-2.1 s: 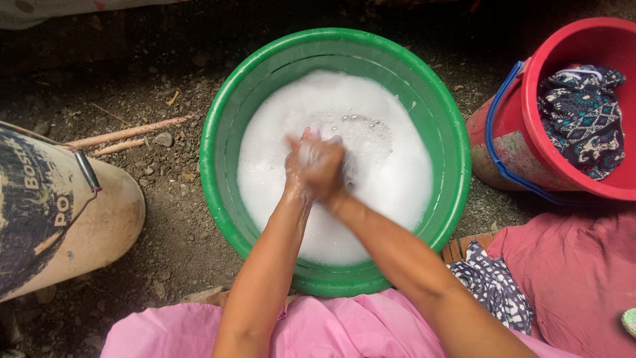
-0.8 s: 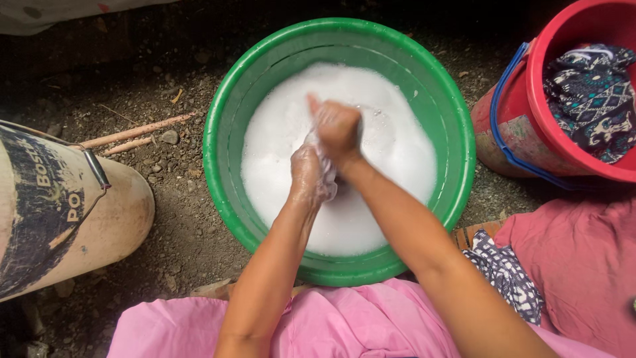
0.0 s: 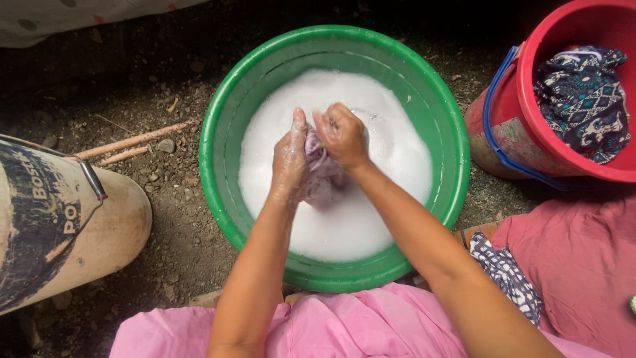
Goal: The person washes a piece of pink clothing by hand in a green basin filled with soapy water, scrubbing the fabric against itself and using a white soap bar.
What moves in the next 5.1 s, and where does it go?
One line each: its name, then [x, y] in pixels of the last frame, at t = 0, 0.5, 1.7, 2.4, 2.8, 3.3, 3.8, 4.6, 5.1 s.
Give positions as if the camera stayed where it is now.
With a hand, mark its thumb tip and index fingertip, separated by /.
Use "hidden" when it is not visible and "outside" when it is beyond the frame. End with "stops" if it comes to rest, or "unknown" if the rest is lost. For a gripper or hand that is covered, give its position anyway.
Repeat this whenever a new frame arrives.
pink patterned garment: [320, 169] [321, 146] [321, 163] [328, 165] [323, 161] [321, 154] [300, 143] [316, 151] [317, 159]
left hand: [296, 120]/[319, 132] [288, 138]/[302, 126] [308, 130]/[315, 127] [302, 126]/[330, 128] [292, 124]/[324, 126] [289, 122]/[313, 123] [272, 116]/[301, 116] [297, 117]/[325, 117] [304, 117]/[330, 120]
right hand: [312, 121]/[320, 121] [364, 90]/[343, 101] [310, 106]/[316, 114] [319, 99]/[328, 118] [363, 141]/[368, 149] [329, 186]/[321, 188] [327, 152]/[320, 149] [334, 109]/[333, 97] [340, 106]/[334, 101]

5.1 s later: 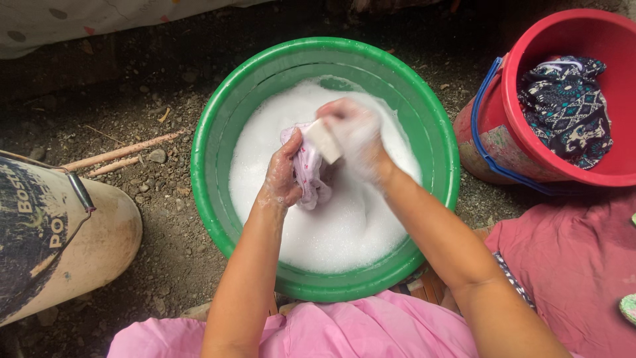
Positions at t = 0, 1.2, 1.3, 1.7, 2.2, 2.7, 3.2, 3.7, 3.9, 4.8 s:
pink patterned garment: [308, 169] [322, 164] [318, 148] [308, 177] [305, 162] [301, 176] [311, 167] [308, 158] [311, 182] [285, 155]
left hand: [293, 128]/[319, 130] [314, 136]/[318, 149] [335, 140]/[324, 158] [313, 142]/[299, 139] [306, 121]/[292, 121] [308, 134]/[311, 137] [296, 136]/[310, 140] [287, 127]/[300, 132] [316, 136]/[323, 137] [252, 103]/[274, 114]
right hand: [328, 117]/[322, 112] [328, 134]/[328, 137] [321, 135]/[323, 137] [303, 138]/[306, 146] [303, 135]/[295, 144] [290, 139]/[299, 151] [330, 113]/[323, 118] [341, 91]/[333, 110] [303, 56]/[300, 93] [317, 149]/[314, 147]

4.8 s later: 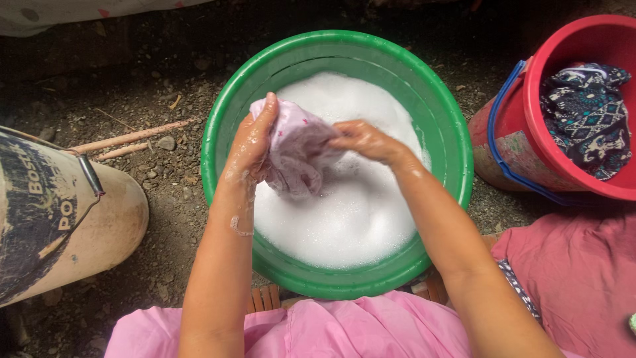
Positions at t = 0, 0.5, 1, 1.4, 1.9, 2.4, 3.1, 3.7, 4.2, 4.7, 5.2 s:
pink patterned garment: [296, 149] [306, 146] [326, 156] [327, 165] [318, 164] [304, 140] [318, 165] [321, 142] [296, 156] [330, 154] [329, 152]
left hand: [268, 95]/[288, 107] [308, 108]/[323, 126] [308, 117]/[327, 129] [312, 119]/[325, 137] [315, 122]/[323, 126] [290, 103]/[301, 114] [319, 117]/[327, 137] [280, 105]/[304, 116] [295, 125]/[313, 135] [307, 130]/[331, 134] [278, 112]/[300, 119]
right hand: [329, 145]/[325, 143] [295, 122]/[300, 119] [334, 102]/[330, 114] [314, 86]/[322, 110] [303, 115]/[317, 137] [270, 178]/[306, 114] [322, 167]/[302, 162] [359, 108]/[343, 104] [300, 107]/[312, 117] [326, 94]/[339, 101] [345, 132]/[334, 130]

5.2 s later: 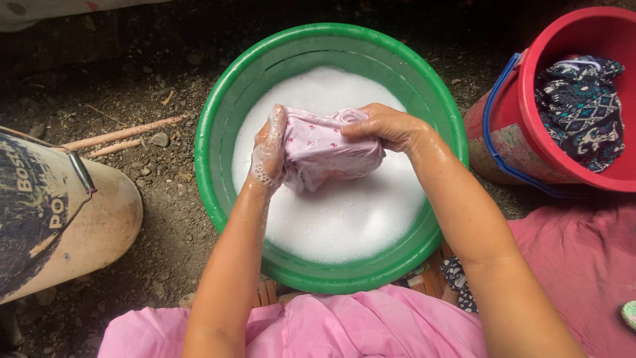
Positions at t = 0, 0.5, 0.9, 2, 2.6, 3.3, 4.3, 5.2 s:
pink patterned garment: [328, 147] [315, 162] [330, 146] [318, 157] [319, 146] [321, 159] [335, 138] [372, 142]
left hand: [276, 107]/[298, 115] [301, 122]/[325, 128] [315, 126]/[346, 141] [314, 119]/[330, 128] [282, 105]/[302, 117] [312, 119]/[328, 138] [301, 77]/[328, 81] [333, 77]/[351, 92]
right hand: [343, 127]/[333, 126] [297, 131]/[302, 135] [323, 77]/[341, 86] [308, 109]/[313, 127] [336, 119]/[338, 129] [316, 107]/[325, 122] [304, 65]/[321, 82] [337, 68]/[353, 93]

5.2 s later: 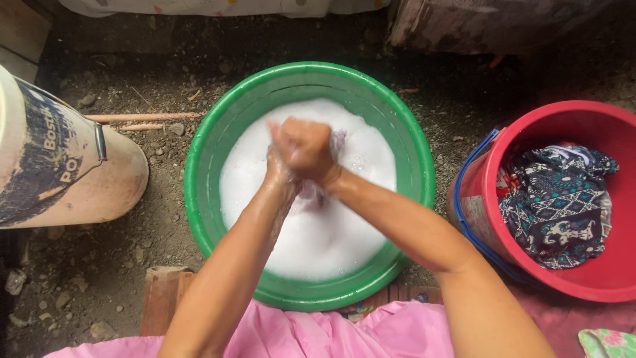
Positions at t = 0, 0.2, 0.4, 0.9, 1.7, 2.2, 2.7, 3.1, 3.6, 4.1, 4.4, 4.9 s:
pink patterned garment: [312, 184] [306, 159] [299, 159] [294, 159] [298, 130] [291, 93] [317, 130] [306, 158] [305, 172] [310, 171] [304, 195] [301, 175]
left hand: [295, 120]/[313, 135] [276, 104]/[304, 129] [289, 121]/[299, 129] [273, 110]/[295, 123] [273, 54]/[287, 75] outside/[281, 10] [325, 71]/[332, 99] [303, 118]/[319, 135] [291, 131]/[318, 145] [300, 144]/[290, 141] [298, 168]/[286, 160] [312, 141]/[323, 154]
right hand: [279, 117]/[296, 139] [299, 105]/[299, 121] [311, 140]/[304, 132] [271, 125]/[282, 121] [310, 95]/[304, 96] [300, 15]/[294, 25] [321, 57]/[330, 78] [308, 119]/[319, 128] [316, 119]/[326, 141] [313, 145]/[327, 144] [321, 175]/[327, 173] [294, 130]/[299, 136]

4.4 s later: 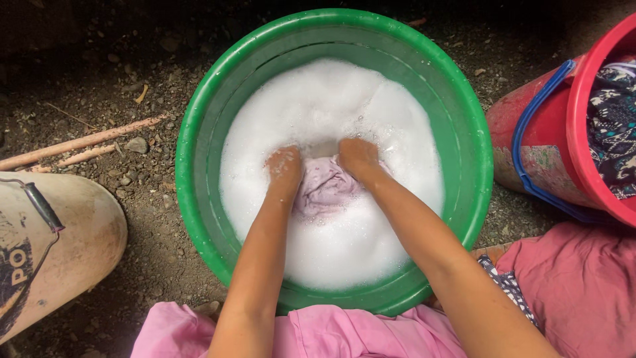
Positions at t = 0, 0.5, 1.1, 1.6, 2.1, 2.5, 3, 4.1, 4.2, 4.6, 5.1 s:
pink patterned garment: [324, 185] [331, 175] [330, 177] [339, 150] [347, 138] [340, 133] [388, 147] [326, 180] [339, 179] [325, 162] [299, 157]
left hand: [309, 156]/[290, 149] [329, 124]/[342, 135] [308, 110]/[336, 124] [270, 136]/[264, 130] [321, 190]/[313, 186] [339, 177]/[314, 144] [351, 163]/[346, 144] [320, 136]/[327, 142] [340, 161]/[341, 159] [285, 162]/[281, 156] [262, 144]/[254, 138]
right hand: [336, 155]/[341, 150] [323, 127]/[325, 130] [294, 136]/[321, 140] [399, 84]/[416, 65] [329, 187]/[335, 173] [375, 148]/[370, 114] [456, 121]/[437, 102] [348, 112]/[343, 124] [362, 83]/[359, 108] [366, 80]/[395, 74] [323, 160]/[328, 156]

